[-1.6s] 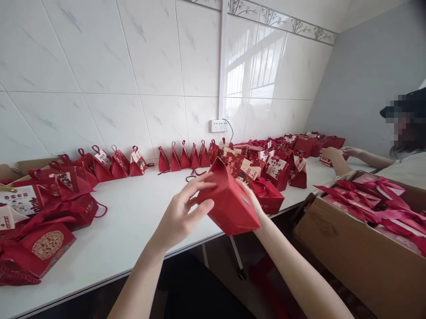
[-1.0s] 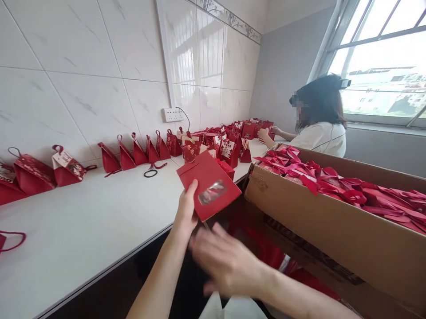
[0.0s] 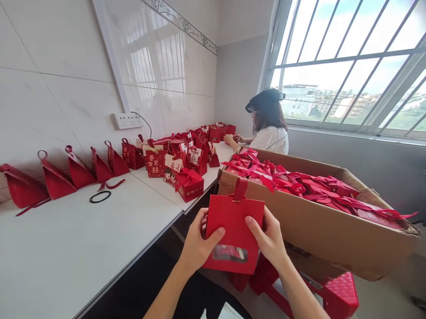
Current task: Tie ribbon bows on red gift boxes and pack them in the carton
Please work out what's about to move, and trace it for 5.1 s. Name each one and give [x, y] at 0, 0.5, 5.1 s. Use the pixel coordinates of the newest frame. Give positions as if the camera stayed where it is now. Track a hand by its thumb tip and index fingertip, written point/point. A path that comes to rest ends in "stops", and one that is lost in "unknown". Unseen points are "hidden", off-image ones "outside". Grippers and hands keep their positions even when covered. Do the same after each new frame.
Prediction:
red gift box with clear window: [233, 233] [249, 235] hidden
left hand: [226, 225]/[220, 215] [229, 219]/[233, 211] unknown
right hand: [245, 215]/[242, 212] [276, 230]/[270, 229] [176, 295]/[175, 301]

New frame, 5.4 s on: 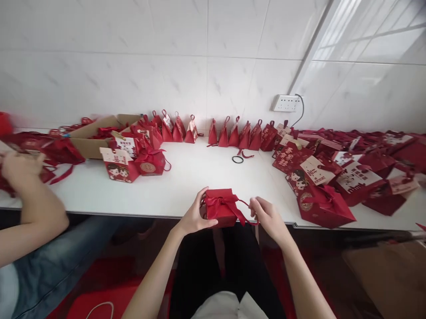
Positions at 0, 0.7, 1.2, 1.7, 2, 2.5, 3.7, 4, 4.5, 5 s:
red box with ribbon bow and gold emblem: [220, 207] [228, 203] [229, 203] [236, 199] [250, 191] [257, 192] outside outside hidden outside
left hand: [218, 222]/[209, 189] [216, 194]/[208, 205] [211, 193]/[210, 199] [221, 203]/[221, 187] [236, 183]/[235, 183] [253, 205]/[262, 205] [385, 309]/[415, 285] [377, 289]/[403, 302] [397, 261]/outside [370, 258]/[425, 258]
right hand: [251, 198]/[250, 213] [242, 193]/[249, 208] [252, 207]/[244, 195] [239, 219]/[249, 184] [251, 209]/[270, 176] [255, 212]/[283, 178] outside outside unknown

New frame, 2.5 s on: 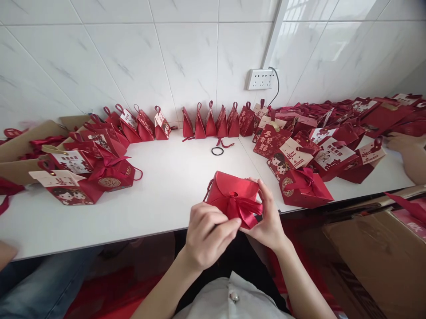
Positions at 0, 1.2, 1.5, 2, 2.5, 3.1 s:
red box with ribbon bow and gold emblem: [233, 200] outside outside hidden outside outside
left hand: [229, 218]/[237, 219] [360, 285]/[386, 261] [352, 264]/[374, 272] [367, 230]/[407, 226] [345, 231]/[390, 225] [340, 256]/[367, 250]
right hand: [234, 220]/[259, 179] outside outside unknown

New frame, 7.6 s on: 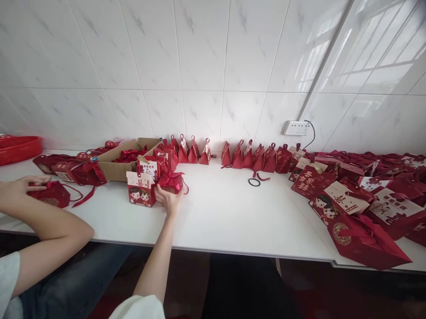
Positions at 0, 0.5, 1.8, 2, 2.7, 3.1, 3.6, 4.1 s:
red box with ribbon bow and cord handle: [171, 183] [227, 211] [246, 222] [247, 222] [260, 226] [260, 226] [273, 213] [322, 215]
left hand: [188, 188]/[167, 180] [229, 219]/[221, 194] [244, 202]/[241, 211] [253, 207]/[252, 212] [278, 224]/[287, 226] [278, 228]/[286, 226] [247, 200]/[248, 204] [308, 213]/[297, 188]

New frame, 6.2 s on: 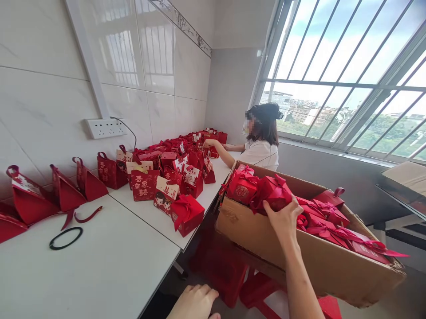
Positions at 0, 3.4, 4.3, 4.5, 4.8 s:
right hand: [261, 202]/[288, 195] outside outside outside unknown

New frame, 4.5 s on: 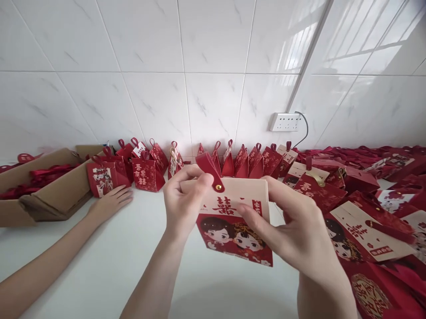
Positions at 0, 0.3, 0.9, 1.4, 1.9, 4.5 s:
cartoon wedding couple gift box: [234, 219] [256, 184] [247, 256] [250, 251] [251, 245] [283, 225]
left hand: [211, 171]/[206, 175] [235, 189]/[236, 177] [238, 194]/[233, 198] [233, 189]/[233, 206] [242, 194]/[239, 206] [218, 228]/[232, 166]
right hand: [242, 205]/[238, 198] [233, 207]/[221, 194] [251, 197]/[248, 192] [248, 202]/[245, 199] [249, 198]/[252, 204] [276, 175]/[250, 173]

